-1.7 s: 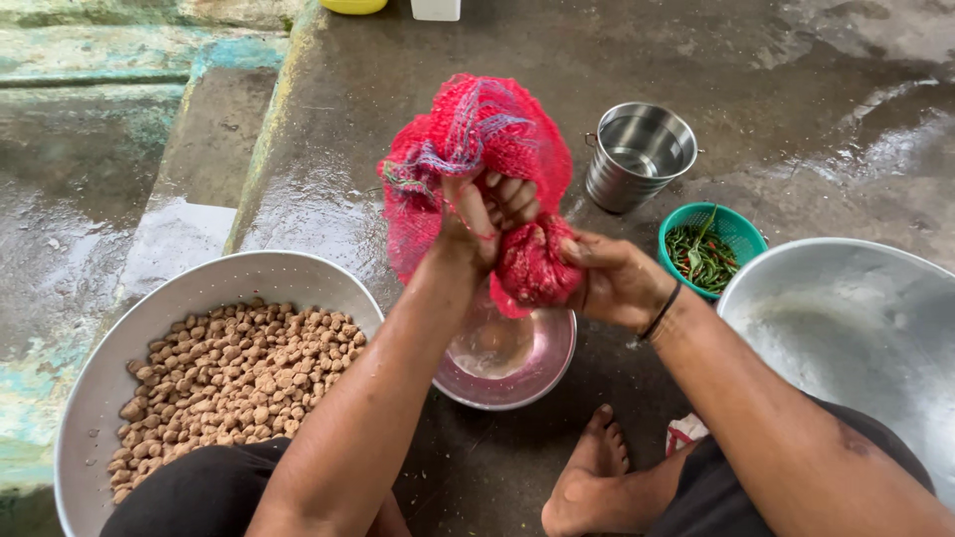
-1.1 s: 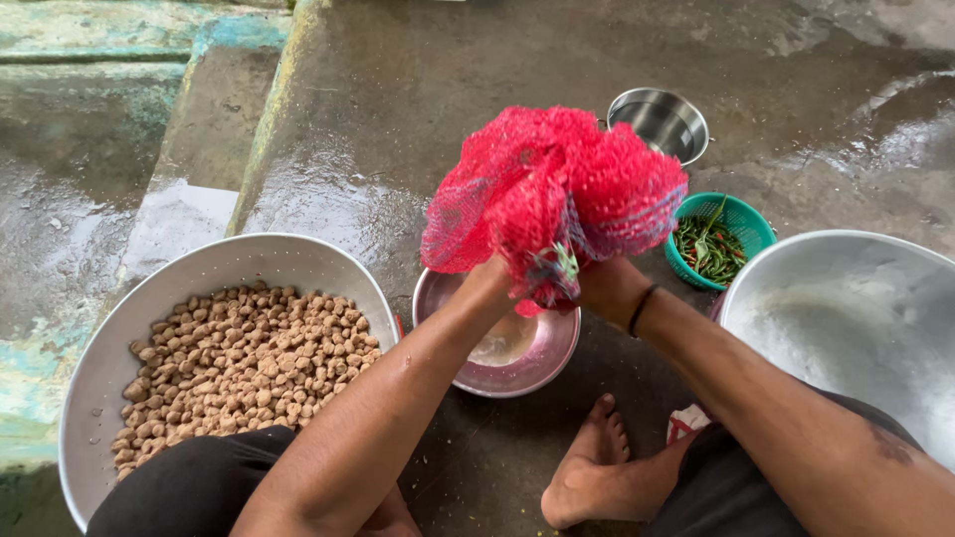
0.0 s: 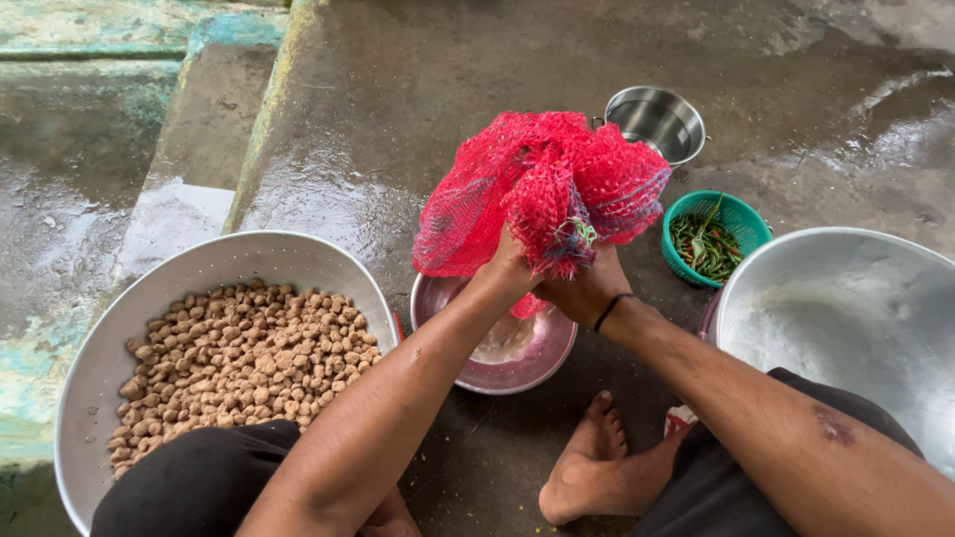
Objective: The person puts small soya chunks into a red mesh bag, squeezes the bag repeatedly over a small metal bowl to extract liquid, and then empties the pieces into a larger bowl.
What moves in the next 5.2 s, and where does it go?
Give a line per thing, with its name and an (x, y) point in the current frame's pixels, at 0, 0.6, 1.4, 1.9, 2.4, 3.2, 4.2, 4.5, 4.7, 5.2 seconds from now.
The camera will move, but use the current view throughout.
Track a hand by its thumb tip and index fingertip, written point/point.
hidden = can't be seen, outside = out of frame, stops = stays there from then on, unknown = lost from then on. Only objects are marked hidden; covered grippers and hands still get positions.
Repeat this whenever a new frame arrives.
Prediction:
red mesh bag: (540, 194) (533, 192) (560, 168) (923, 156) outside outside outside outside outside outside
batch of soya chunks: hidden hidden hidden hidden hidden (947, 323) (883, 417) stops
left hand: (571, 260)/(562, 214) (564, 254)/(552, 206) (614, 157)/(610, 148) outside outside outside (954, 174)/(954, 165) outside outside (951, 155)/(941, 148)
right hand: (533, 280)/(536, 259) (533, 271)/(536, 251) (638, 246)/(617, 208) outside outside outside outside outside outside outside

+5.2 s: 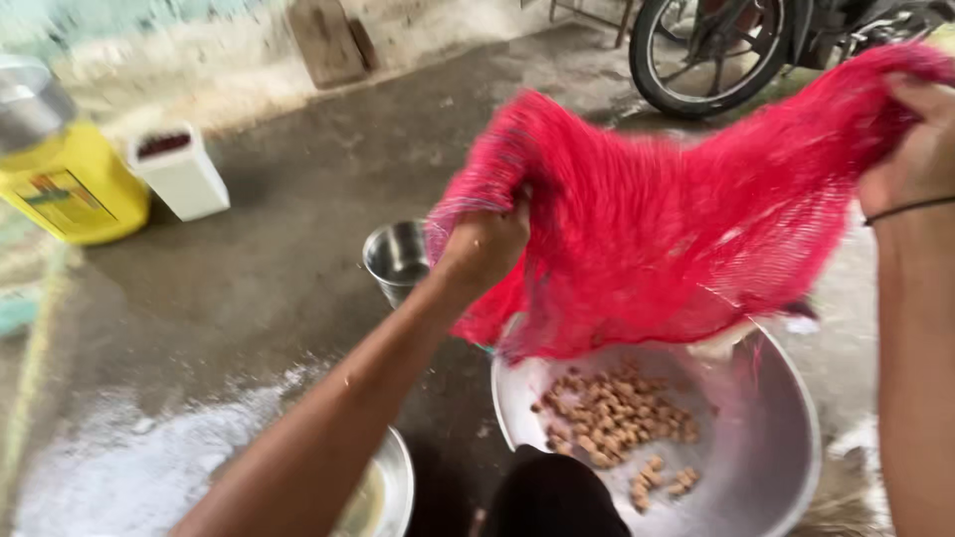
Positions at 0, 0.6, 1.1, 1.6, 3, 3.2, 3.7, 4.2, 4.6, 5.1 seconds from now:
red mesh bag: (664, 224) (645, 198) (436, 199) (292, 362) (259, 456) (259, 456) (259, 456) (259, 456) (259, 456) (275, 432)
left hand: (522, 195)/(522, 190) (500, 170)/(493, 160) (285, 281)/(308, 239) outside outside outside outside outside outside outside
right hand: (876, 69)/(874, 40) (845, 55)/(844, 33) (460, 202)/(439, 190) (297, 286)/(279, 299) outside outside outside outside outside/(68, 500) outside

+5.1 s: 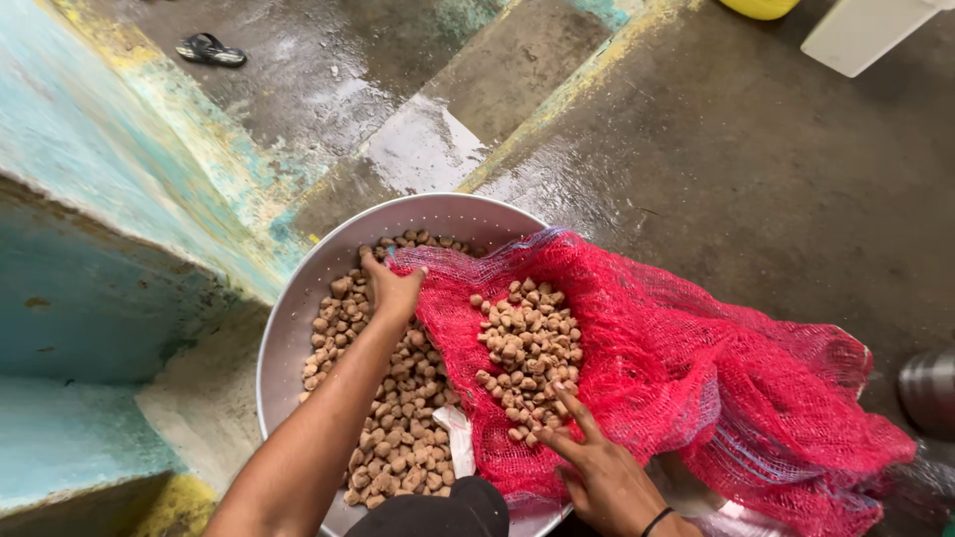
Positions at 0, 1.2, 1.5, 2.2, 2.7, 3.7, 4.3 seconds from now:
red mesh bag: (642, 373) (681, 377) (668, 384) (700, 381) (728, 397) outside outside
left hand: (423, 267)/(357, 246) (502, 357)/(506, 336) (497, 323)/(505, 300) (651, 344)/(664, 337) (822, 447)/(798, 391) outside outside
right hand: (565, 471)/(536, 425) (587, 288)/(587, 270) (600, 418)/(614, 355) outside (735, 477)/(720, 443) outside outside

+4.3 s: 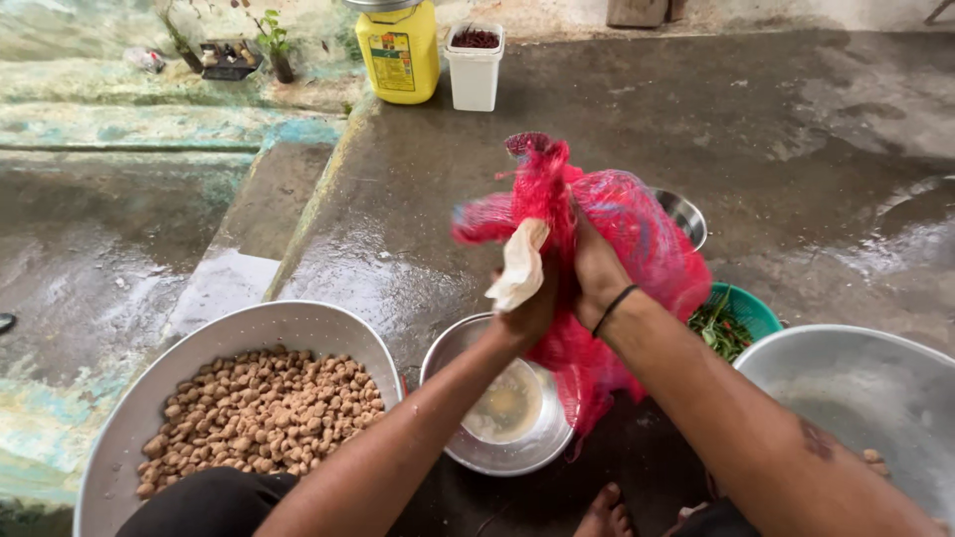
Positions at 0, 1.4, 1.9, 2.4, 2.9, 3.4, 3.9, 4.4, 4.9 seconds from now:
red mesh bag: (597, 268) (565, 273) (513, 271) (523, 279) (478, 263) (471, 244) (493, 242) (499, 240) (485, 244)
batch of soya chunks: hidden (527, 359) (523, 351) (546, 357) (516, 303) (526, 293) (527, 325) (533, 330) (516, 320)
left hand: (558, 255)/(550, 238) (537, 303)/(547, 297) (509, 298)/(521, 292) (540, 306)/(548, 294) (488, 243)/(504, 244) (486, 230)/(492, 236) (500, 242)/(520, 249) (523, 259)/(531, 270) (505, 252)/(507, 267)
right hand: (568, 205)/(529, 215) (600, 319)/(603, 292) (570, 250)/(554, 241) (557, 234)/(552, 230) (558, 275)/(539, 284) (509, 327)/(530, 243) (548, 301)/(495, 308) (511, 337)/(508, 274) (495, 345)/(515, 270)

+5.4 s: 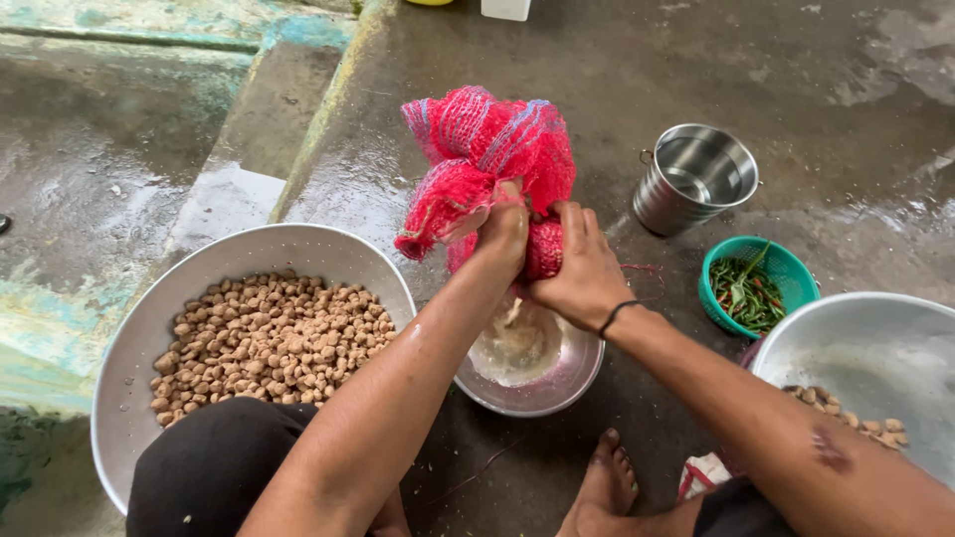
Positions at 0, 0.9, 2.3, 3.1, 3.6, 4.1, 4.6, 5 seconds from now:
red mesh bag: (492, 172) (509, 167) (489, 172) (509, 178) (497, 192) (539, 158) (544, 166) (529, 177)
batch of soya chunks: (543, 251) (568, 264) (545, 245) (571, 255) (560, 255) (552, 269) (571, 270) (566, 262)
left hand: (514, 186)/(530, 194) (536, 168)/(557, 183) (490, 165)/(501, 169) (543, 194)/(552, 214) (516, 189)/(531, 192) (539, 181)/(557, 205) (564, 211)/(572, 210) (544, 205)/(558, 211)
right hand: (518, 289)/(558, 205) (556, 266)/(542, 189) (607, 173)/(539, 199) (592, 204)/(576, 210) (580, 202)/(575, 209) (575, 258)/(523, 251) (542, 292)/(564, 221) (530, 291)/(566, 217)

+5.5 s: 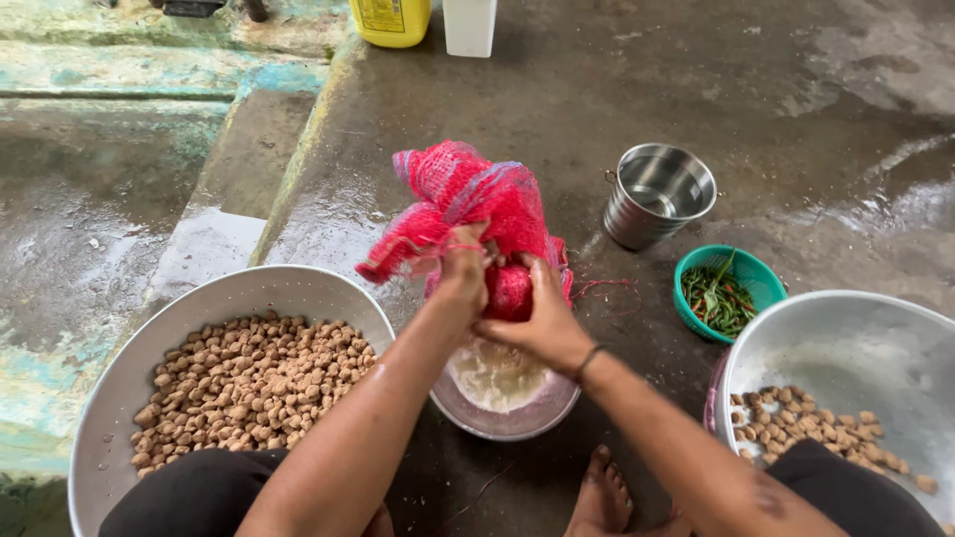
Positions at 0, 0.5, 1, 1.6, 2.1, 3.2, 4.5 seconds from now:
red mesh bag: (470, 224) (506, 215) (494, 210) (494, 210) (480, 217) (505, 226) (508, 228)
batch of soya chunks: (509, 291) (529, 308) (526, 294) (527, 295) (524, 288) (529, 315) (534, 308)
left hand: (480, 220)/(484, 229) (517, 241)/(532, 236) (520, 233)/(529, 229) (519, 226)/(529, 226) (495, 225)/(507, 231) (526, 245)/(535, 232) (533, 251)/(539, 237)
right hand: (481, 328)/(522, 250) (514, 331)/(506, 294) (499, 321)/(532, 259) (500, 313)/(531, 260) (504, 315)/(543, 256) (512, 327)/(508, 282) (516, 322)/(530, 283)

